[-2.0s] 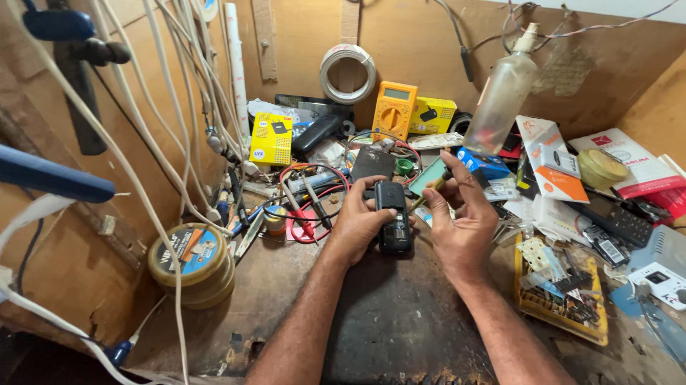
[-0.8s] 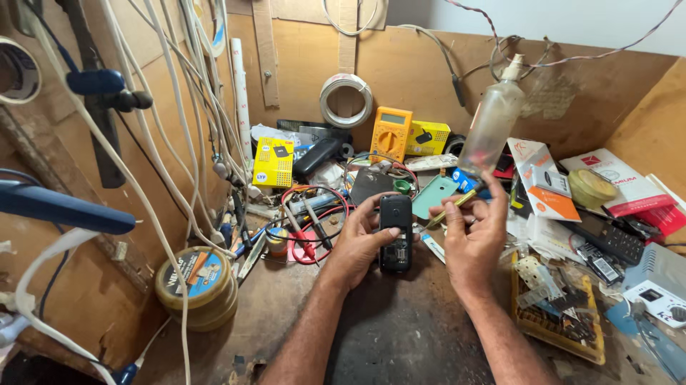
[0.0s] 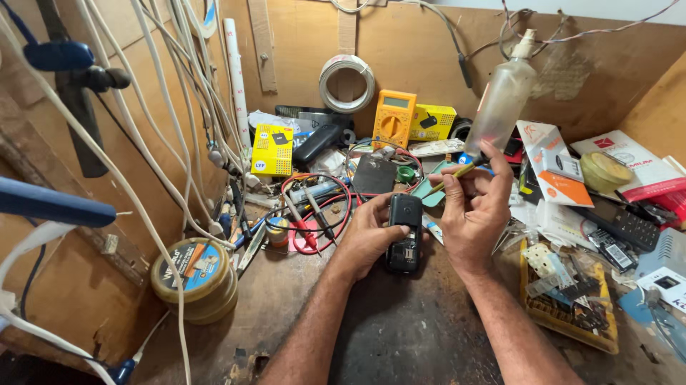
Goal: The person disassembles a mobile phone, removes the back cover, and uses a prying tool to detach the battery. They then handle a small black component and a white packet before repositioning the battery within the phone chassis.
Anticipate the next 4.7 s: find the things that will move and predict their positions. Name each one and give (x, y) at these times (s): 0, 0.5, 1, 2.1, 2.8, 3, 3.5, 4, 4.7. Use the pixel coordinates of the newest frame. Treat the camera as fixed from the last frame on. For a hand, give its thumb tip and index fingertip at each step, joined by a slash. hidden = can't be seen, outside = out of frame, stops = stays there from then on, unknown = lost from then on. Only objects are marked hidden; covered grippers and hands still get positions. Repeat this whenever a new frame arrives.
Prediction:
black mobile phone body: (404, 233) (404, 235) (404, 236) (408, 236) (408, 238) (409, 237) (392, 214) (386, 205) (380, 207)
yellow-green screwdriver: (456, 175) (445, 177) (439, 177) (436, 176) (424, 179) (437, 174) (459, 188) (451, 210) hidden
left hand: (406, 233)/(410, 196) (407, 234)/(414, 198) (406, 236)/(412, 197) (412, 234)/(414, 195) (414, 235)/(416, 193) (413, 236)/(417, 196) (388, 213)/(392, 190) (378, 201)/(385, 184) (382, 195)/(387, 184)
right hand: (445, 175)/(481, 145) (431, 181)/(465, 149) (429, 179)/(456, 145) (437, 176)/(460, 149) (413, 185)/(441, 150) (430, 178)/(465, 145) (457, 196)/(465, 173) (457, 203)/(466, 192) (423, 231)/(443, 226)

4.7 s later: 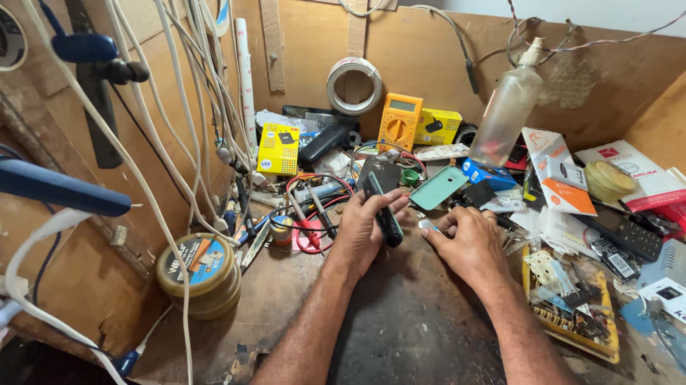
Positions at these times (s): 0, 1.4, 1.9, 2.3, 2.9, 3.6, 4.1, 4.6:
black mobile phone body: (383, 210) (390, 209) (387, 208) (394, 211) stops
white and blue prying tool: (431, 229) (411, 209) (404, 200) (410, 210) (413, 209) (406, 206) (438, 223) (449, 235)
left hand: (385, 197)/(390, 187) (392, 191)/(380, 171) (394, 191)/(382, 175) (396, 196)/(386, 169) (419, 231)/(386, 172) (418, 227)/(386, 168) (402, 215)/(374, 168) (397, 212)/(395, 173)
right hand: (425, 235)/(445, 231) (412, 214)/(410, 198) (411, 218)/(408, 200) (414, 214)/(414, 200) (416, 210)/(413, 195) (409, 205)/(407, 193) (440, 213)/(446, 203) (422, 218)/(419, 203)

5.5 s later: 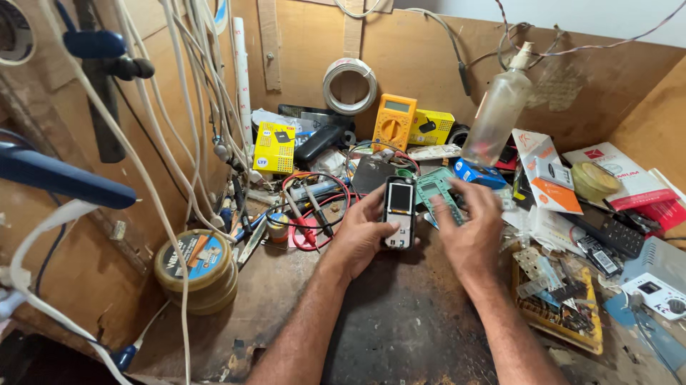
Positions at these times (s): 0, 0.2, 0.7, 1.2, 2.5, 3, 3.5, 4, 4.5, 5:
black mobile phone body: (399, 213) (404, 218) (405, 218) (405, 218) (398, 209) (414, 225) (418, 202) (410, 205) (408, 209) (398, 206)
left hand: (398, 230)/(399, 183) (403, 231)/(404, 184) (400, 233)/(403, 185) (402, 232)/(403, 184) (387, 223)/(397, 178) (396, 238)/(414, 193) (383, 203)/(371, 175) (374, 197)/(372, 178) (390, 208)/(374, 182) (378, 199)/(367, 178)
right hand: (432, 203)/(450, 181) (404, 219)/(421, 187) (402, 219)/(424, 192) (403, 220)/(430, 196) (431, 221)/(422, 206) (432, 206)/(434, 189) (435, 211)/(443, 185) (430, 212)/(430, 196) (430, 212)/(435, 202) (415, 217)/(420, 216)

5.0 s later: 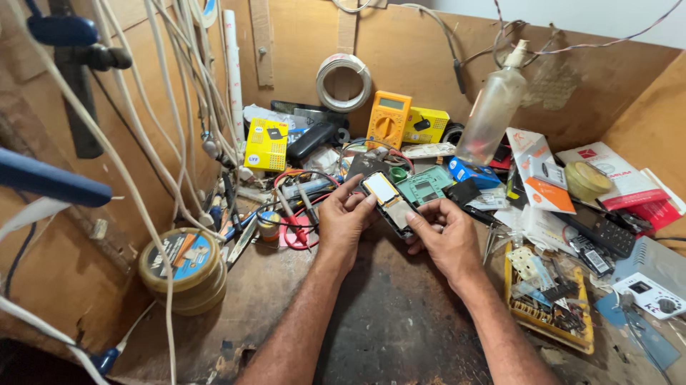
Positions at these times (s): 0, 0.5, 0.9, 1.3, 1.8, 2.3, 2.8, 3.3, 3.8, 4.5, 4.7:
black mobile phone body: (392, 204) (394, 212) (392, 212) (393, 212) (394, 213) (395, 215) (396, 211) (404, 210) stops
left hand: (372, 197)/(361, 175) (377, 200)/(373, 177) (377, 200)/(372, 179) (375, 201)/(372, 179) (376, 200)/(374, 181) (377, 202)/(375, 181) (374, 201)/(366, 186) (389, 215)/(382, 177) (391, 216)/(382, 181) stops
right hand: (409, 216)/(414, 215) (407, 223)/(412, 219) (404, 224)/(412, 217) (394, 233)/(407, 214) (397, 233)/(400, 225) (400, 230)/(402, 222) (417, 217)/(423, 201) (431, 211)/(430, 203) (414, 218)/(425, 201) stops

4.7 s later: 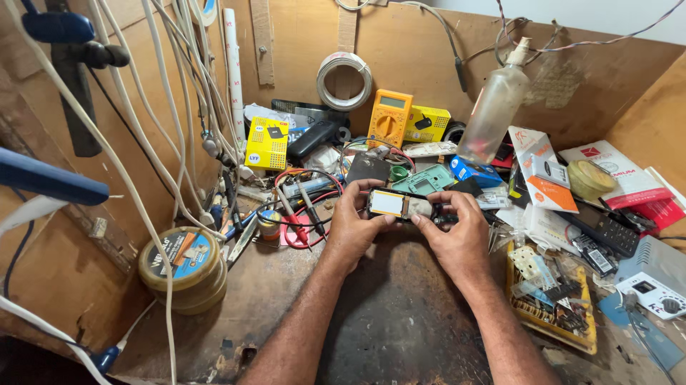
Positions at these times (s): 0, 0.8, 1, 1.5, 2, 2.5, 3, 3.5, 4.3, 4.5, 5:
right hand: (415, 218)/(431, 201) (417, 221)/(431, 207) (418, 217)/(432, 208) (415, 218)/(419, 210) (400, 223)/(401, 214) (400, 221)/(399, 211) (402, 221)/(402, 209) (431, 202)/(434, 199) (434, 202)/(440, 209) (431, 203)/(438, 212) (428, 196)/(437, 189)

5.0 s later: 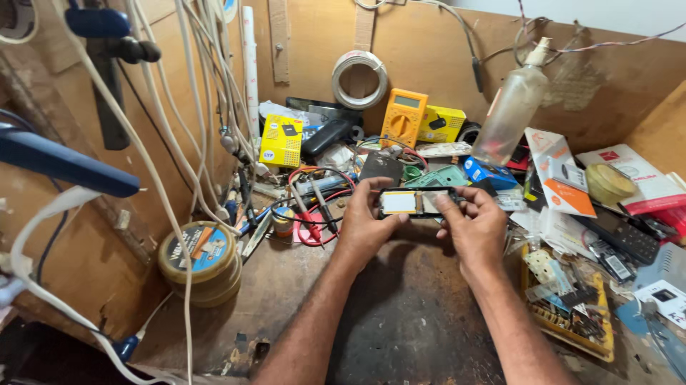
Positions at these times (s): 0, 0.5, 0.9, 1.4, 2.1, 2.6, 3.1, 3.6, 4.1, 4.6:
left hand: (409, 215)/(392, 180) (402, 228)/(386, 197) (403, 231)/(384, 202) (404, 228)/(388, 203) (406, 233)/(386, 203) (406, 232)/(387, 205) (405, 228)/(390, 200) (410, 222)/(402, 183) (396, 214)/(394, 178) (414, 234)/(403, 194)
right hand: (440, 197)/(449, 190) (441, 201)/(450, 193) (440, 202)/(448, 195) (438, 202)/(446, 196) (439, 203)/(446, 196) (439, 204)/(447, 196) (439, 202)/(446, 195) (432, 207)/(444, 197) (434, 210)/(438, 200) (438, 208)/(437, 193)

